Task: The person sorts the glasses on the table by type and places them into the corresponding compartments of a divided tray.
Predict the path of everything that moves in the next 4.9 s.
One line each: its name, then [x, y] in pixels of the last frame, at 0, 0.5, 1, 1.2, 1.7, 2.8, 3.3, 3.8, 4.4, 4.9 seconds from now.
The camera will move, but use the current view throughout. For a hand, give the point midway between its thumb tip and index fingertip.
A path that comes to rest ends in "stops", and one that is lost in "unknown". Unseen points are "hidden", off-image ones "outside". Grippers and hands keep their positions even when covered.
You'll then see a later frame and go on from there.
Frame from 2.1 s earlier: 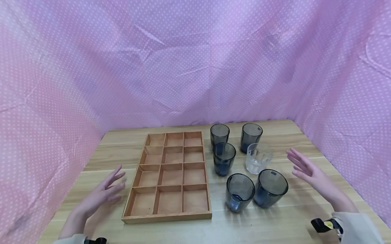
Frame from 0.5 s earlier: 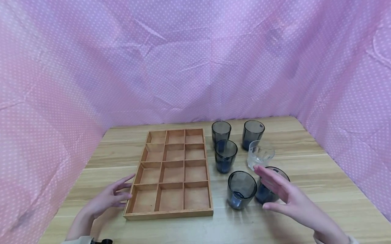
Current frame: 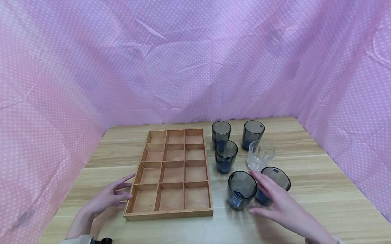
smoky gray glass tumbler: [241, 190] [241, 190] [239, 192] [238, 192] [230, 186] [186, 155] [175, 142] [172, 141] [173, 144] [172, 146]
right hand: [249, 192] [242, 187] [238, 189] [236, 191] [228, 181] [182, 150] [172, 139] [169, 137] [169, 140] [168, 142]

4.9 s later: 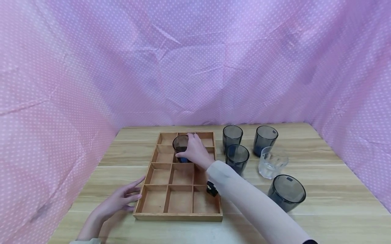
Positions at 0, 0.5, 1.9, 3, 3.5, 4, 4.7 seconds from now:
left hand: [138, 188] [138, 189] [137, 187] [145, 178] [145, 172] stops
right hand: [179, 144] [180, 143] [212, 148] [263, 173] [287, 183] [298, 184] [307, 193]

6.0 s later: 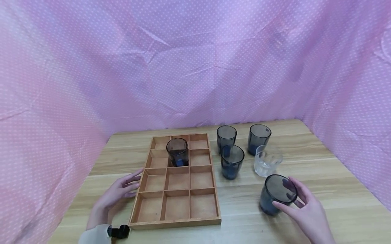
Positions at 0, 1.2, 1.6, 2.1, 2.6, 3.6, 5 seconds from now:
smoky gray glass tumbler with sticker: [278, 195] [221, 171] [208, 159] [203, 149] stops
right hand: [282, 191] [220, 164] [208, 153] [203, 148] [200, 148] [200, 145] [204, 146]

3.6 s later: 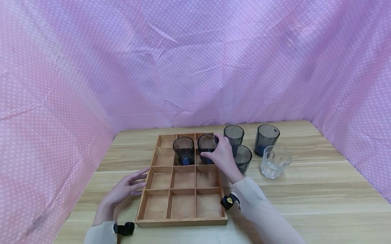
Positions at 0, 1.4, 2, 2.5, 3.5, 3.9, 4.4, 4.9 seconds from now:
right hand: [207, 144] [211, 145] [214, 150] [223, 159] [247, 161] [254, 156] [257, 152] [257, 151]

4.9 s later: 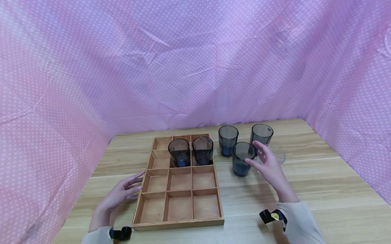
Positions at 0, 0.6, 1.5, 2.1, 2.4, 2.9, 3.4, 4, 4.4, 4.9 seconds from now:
smoky gray glass tumbler: [244, 159] [244, 160] [244, 161] [236, 161] [231, 160] [219, 160] [205, 161] [189, 164] [183, 165] [179, 168]
right hand: [250, 151] [248, 154] [246, 154] [239, 154] [232, 154] [220, 153] [204, 154] [188, 158] [181, 159] [177, 161]

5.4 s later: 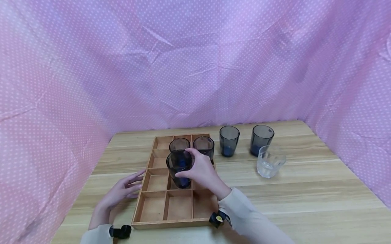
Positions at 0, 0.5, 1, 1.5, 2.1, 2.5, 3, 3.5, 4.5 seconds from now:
right hand: [178, 163] [177, 166] [178, 169] [177, 170] [179, 169] [185, 167] [197, 163] [206, 162] [236, 162]

